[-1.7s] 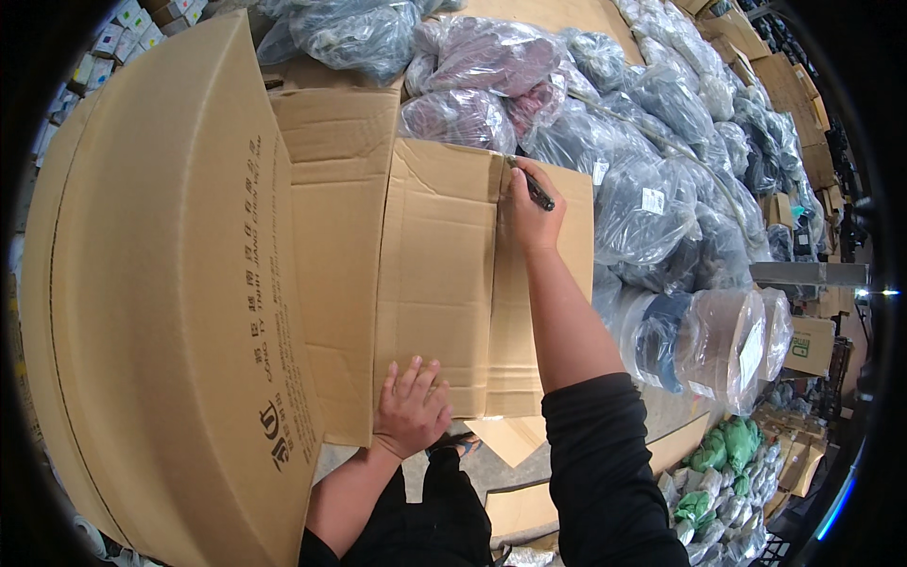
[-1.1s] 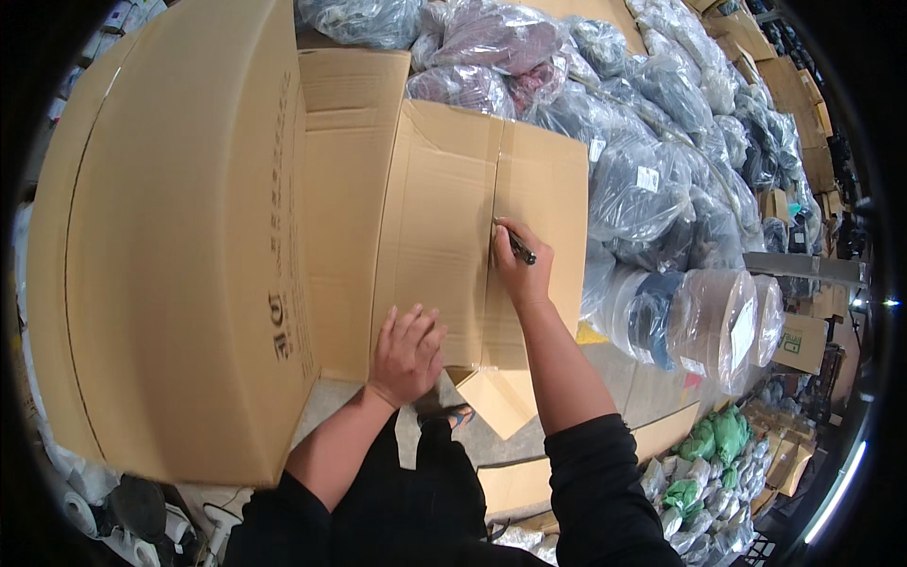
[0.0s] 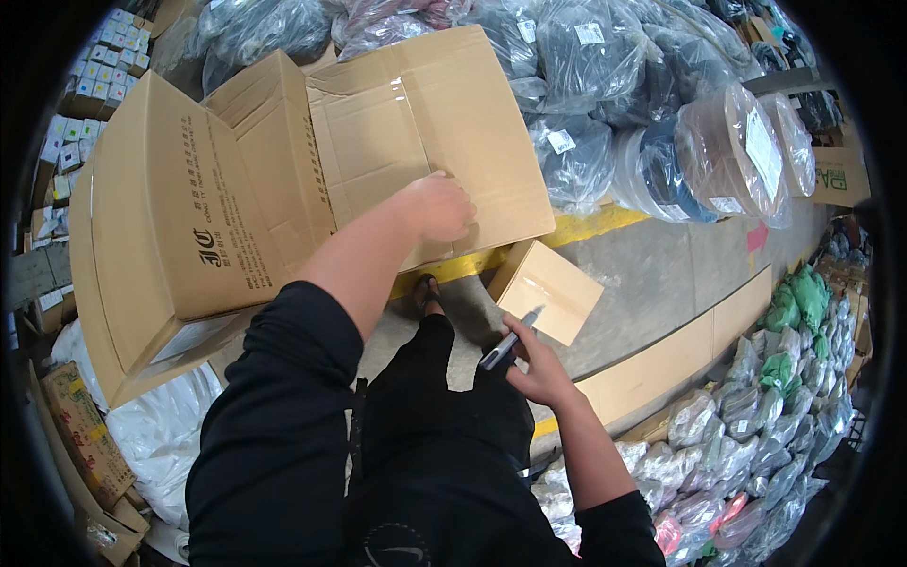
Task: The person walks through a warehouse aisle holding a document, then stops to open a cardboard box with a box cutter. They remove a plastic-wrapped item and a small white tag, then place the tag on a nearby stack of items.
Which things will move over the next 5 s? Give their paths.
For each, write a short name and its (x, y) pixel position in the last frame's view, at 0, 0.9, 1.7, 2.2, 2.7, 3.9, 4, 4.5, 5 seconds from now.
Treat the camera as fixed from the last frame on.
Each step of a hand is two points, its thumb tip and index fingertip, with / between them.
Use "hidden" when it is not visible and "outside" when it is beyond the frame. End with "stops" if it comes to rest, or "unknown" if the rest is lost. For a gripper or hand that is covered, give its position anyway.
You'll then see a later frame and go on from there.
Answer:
dark box cutter knife: (507, 342) (466, 271) (450, 294) (500, 265) (635, 311) (415, 35) (435, 26) outside (659, 235)
large brown cardboard box: (425, 156) (403, 164) (417, 168) (422, 158) (418, 151) (455, 153) (463, 152) (473, 160) (467, 141)
left hand: (456, 228)/(450, 222) (365, 292)/(331, 256) (452, 192)/(445, 204) (461, 186)/(452, 200) (444, 180)/(439, 182) (549, 237)/(552, 202) (559, 228)/(560, 198) (611, 222)/(608, 195) (477, 208)/(440, 188)
right hand: (508, 360)/(504, 325) (469, 284)/(462, 285) (449, 310)/(460, 298) (492, 275)/(505, 271) (634, 317)/(626, 312) (420, 19)/(414, 29) (439, 10)/(438, 16) outside (642, 226)/(631, 233)

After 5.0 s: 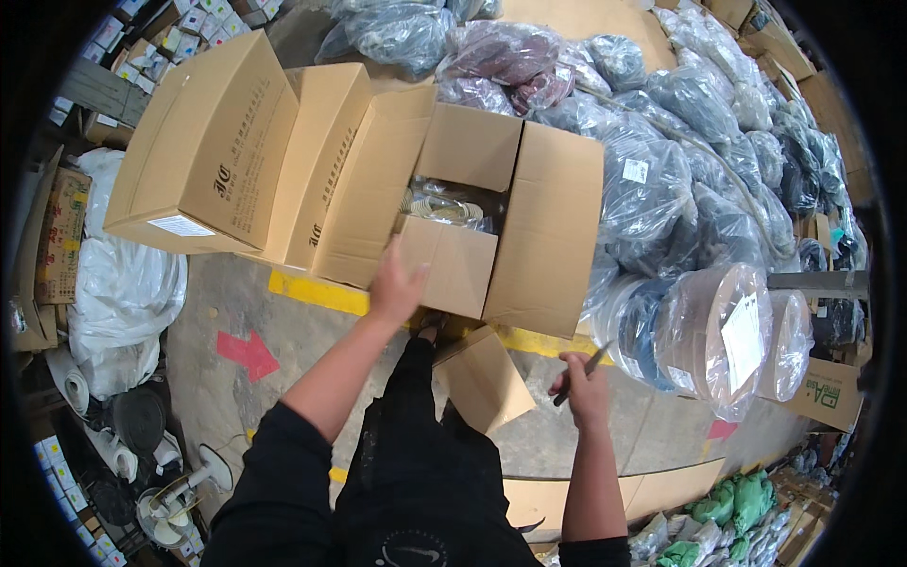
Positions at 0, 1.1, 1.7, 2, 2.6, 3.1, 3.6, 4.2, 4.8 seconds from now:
dark box cutter knife: (584, 371) (463, 362) (483, 262) (484, 254) (484, 248) (511, 266) (500, 280) (459, 241) (465, 244)
large brown cardboard box: (456, 213) (409, 236) (437, 251) (413, 229) (412, 228) (423, 239) stops
clear bag of cream-colored pieces: (446, 210) (446, 210) (441, 246) (423, 243) (413, 236) (427, 245) (427, 249) (416, 240) (418, 240)
left hand: (431, 269)/(411, 237) (316, 281)/(301, 244) (397, 343)/(368, 287) (349, 313)/(299, 251) (345, 253)/(321, 239) (349, 196)/(357, 208) (394, 260)/(390, 265) (397, 245)/(395, 248) (415, 256)/(415, 267)
right hand: (570, 355)/(559, 358) (461, 376)/(463, 372) (463, 278)/(490, 266) (457, 266)/(505, 255) (458, 252)/(484, 250) (485, 268)/(506, 267) (478, 283)/(490, 291) (443, 244)/(452, 245) (444, 242)/(446, 260)

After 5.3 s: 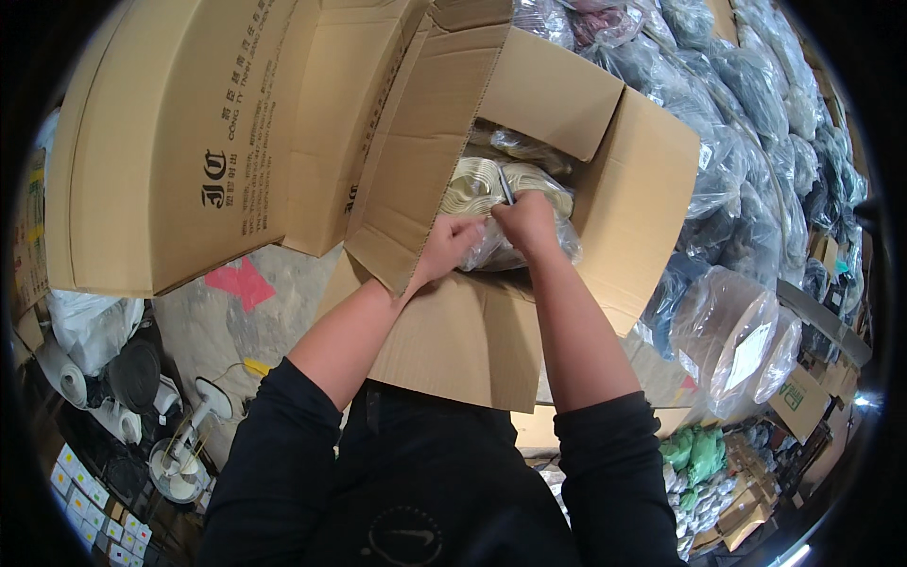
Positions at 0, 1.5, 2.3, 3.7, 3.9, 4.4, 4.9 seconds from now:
dark box cutter knife: (506, 190) (541, 248) (534, 227) stops
left hand: (477, 229)/(477, 235) (472, 230)/(461, 222) (471, 207)/(481, 200) (482, 214)/(480, 210) stops
right hand: (495, 206)/(508, 216) (522, 244)/(519, 252) (517, 240)/(516, 239) stops

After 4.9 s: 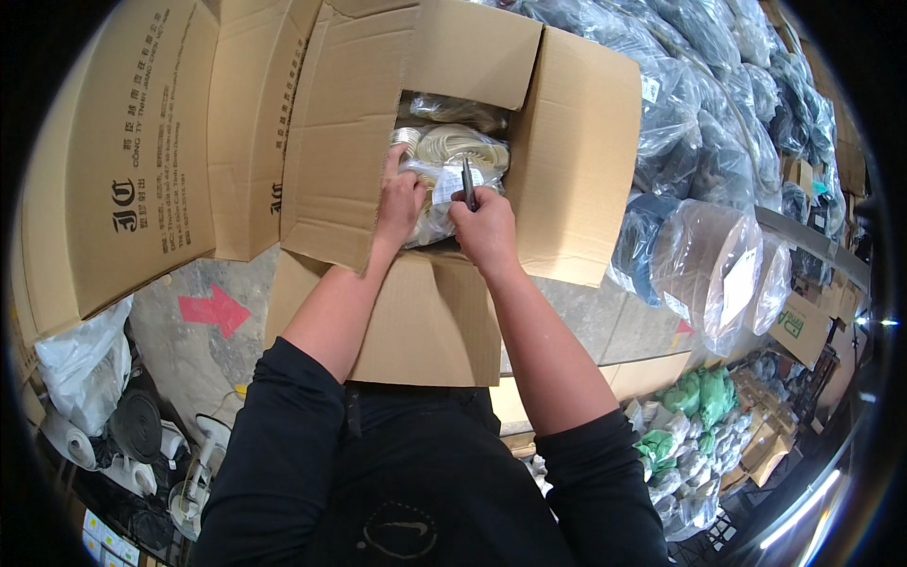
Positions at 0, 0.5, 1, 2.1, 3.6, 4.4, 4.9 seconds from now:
dark box cutter knife: (469, 187) (466, 186) (467, 183) (636, 398) (625, 548) (629, 564) (623, 559)
clear bag of cream-colored pieces: (445, 179) (444, 179) (446, 178) (455, 201) stops
small curved cream-white piece: hidden hidden hidden (641, 379) (646, 526) (613, 547) (619, 550)
left hand: (424, 185)/(419, 183) (427, 189)/(422, 183) (430, 182)/(426, 178) (619, 372)/(639, 393) (615, 540)/(625, 541) (629, 545)/(621, 534) (631, 548)/(622, 540)
right hand: (457, 204)/(459, 203) (454, 204)/(456, 203) (454, 202)/(459, 204) (654, 385)/(632, 362) (625, 545)/(636, 528) (625, 560)/(628, 550) (618, 555)/(622, 543)

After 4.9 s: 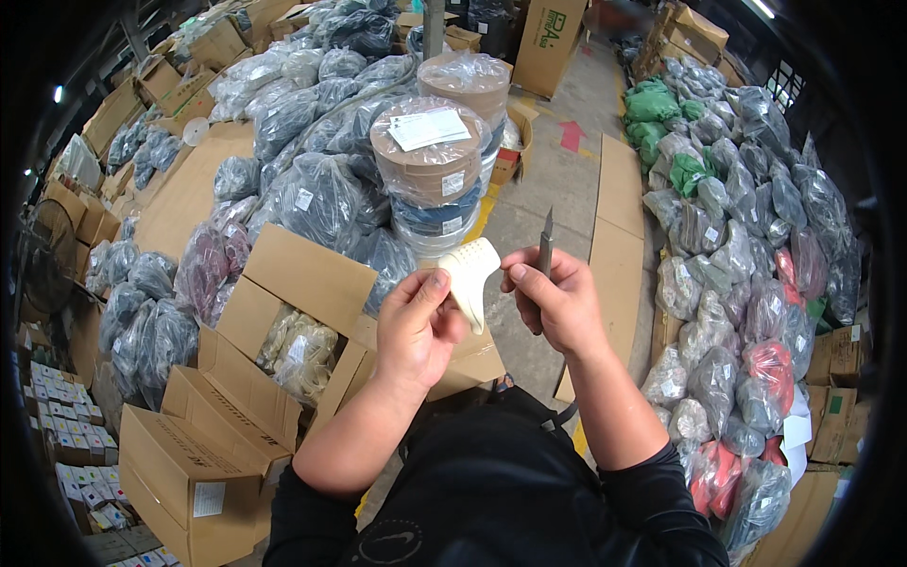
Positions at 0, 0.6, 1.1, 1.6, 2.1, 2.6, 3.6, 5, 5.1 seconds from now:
dark box cutter knife: (546, 255) (561, 248) (554, 241) (561, 222) (592, 173) (529, 100) (432, 98) (440, 102) (449, 111)
small curved cream-white piece: (471, 276) (470, 266) (452, 261) (552, 224) (572, 172) (509, 100) (427, 96) (430, 105) (430, 105)
left hand: (434, 271)/(449, 278) (449, 296)/(455, 293) (463, 295)/(458, 287) (551, 251)/(550, 241) (572, 190)/(567, 192) (495, 127)/(490, 131) (449, 122)/(448, 133) (452, 141)/(451, 148) (453, 140)/(453, 147)
right hand: (515, 268)/(503, 265) (525, 253)/(517, 254) (525, 246)/(514, 248) (553, 221)/(542, 234) (582, 180)/(577, 183) (520, 107)/(519, 110) (436, 102)/(432, 102) (443, 109)/(437, 110) (452, 117)/(446, 119)

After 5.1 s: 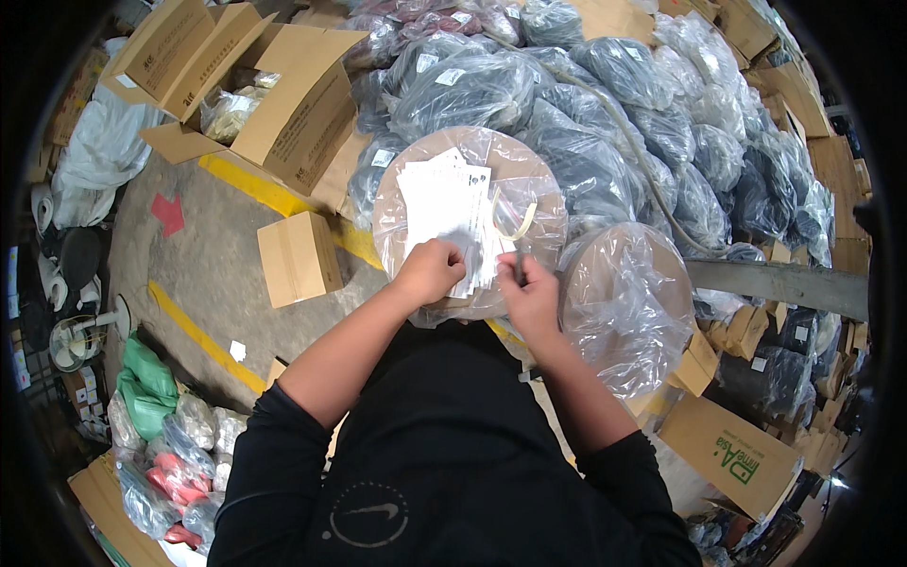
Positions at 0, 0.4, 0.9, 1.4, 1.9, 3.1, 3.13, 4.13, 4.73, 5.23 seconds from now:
dark box cutter knife: (517, 266) (491, 272) (507, 272) (501, 263) (516, 243) (516, 258) (515, 257) (504, 270) (494, 252) (500, 256)
small curved cream-white piece: (513, 227) (513, 227) (513, 227) (513, 227) (521, 218) (486, 273) (485, 272) (484, 264) (445, 259) (445, 259)
left hand: (463, 269)/(454, 268) (473, 273)/(465, 279) (477, 269)/(469, 281) (471, 302)/(482, 236) (466, 277)/(468, 217) (484, 306)/(501, 252) (485, 303)/(500, 249) (480, 284)/(491, 228) (438, 280)/(434, 229) (429, 260)/(402, 224)
right hand: (499, 269)/(501, 260) (461, 284)/(472, 272) (482, 280)/(482, 280) (484, 273)/(483, 270) (503, 244)/(520, 236) (512, 285)/(513, 253) (510, 281)/(513, 249) (488, 252)/(488, 255) (474, 246)/(477, 252) (472, 251)/(475, 251)

